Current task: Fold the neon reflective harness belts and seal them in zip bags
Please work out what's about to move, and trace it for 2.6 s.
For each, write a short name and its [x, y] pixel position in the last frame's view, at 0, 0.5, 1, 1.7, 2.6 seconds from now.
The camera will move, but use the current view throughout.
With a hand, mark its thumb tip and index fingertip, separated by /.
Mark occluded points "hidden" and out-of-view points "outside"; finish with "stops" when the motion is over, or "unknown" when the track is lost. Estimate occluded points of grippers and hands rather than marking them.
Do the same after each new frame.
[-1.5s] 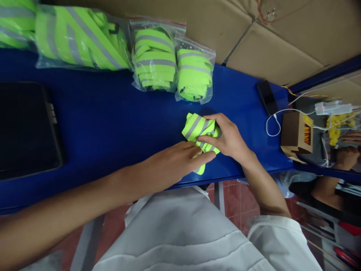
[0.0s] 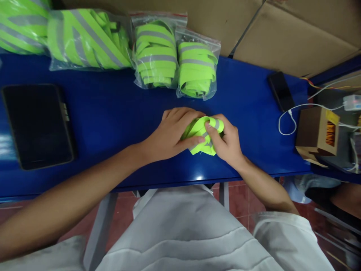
neon reflective harness belt: [203, 135] [203, 135] [201, 134] [202, 121] [216, 108]
left hand: [207, 142]/[205, 118] [202, 154]/[205, 110] [202, 146]/[210, 131] [208, 138]/[204, 120] outside
right hand: [206, 126]/[205, 126] [204, 124]/[205, 114] [194, 153]/[196, 122] [197, 134]/[209, 110] [210, 117]/[223, 96]

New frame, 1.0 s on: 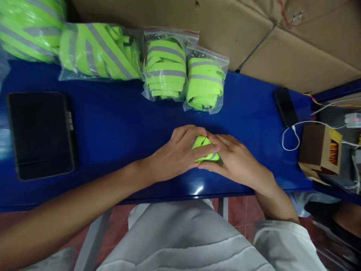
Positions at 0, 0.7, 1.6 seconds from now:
neon reflective harness belt: [206, 149] [208, 137] [223, 125]
left hand: [206, 161]/[215, 147] [214, 158]/[210, 135] outside
right hand: [198, 169]/[201, 137] [202, 150]/[216, 127] [217, 134]/[230, 113]

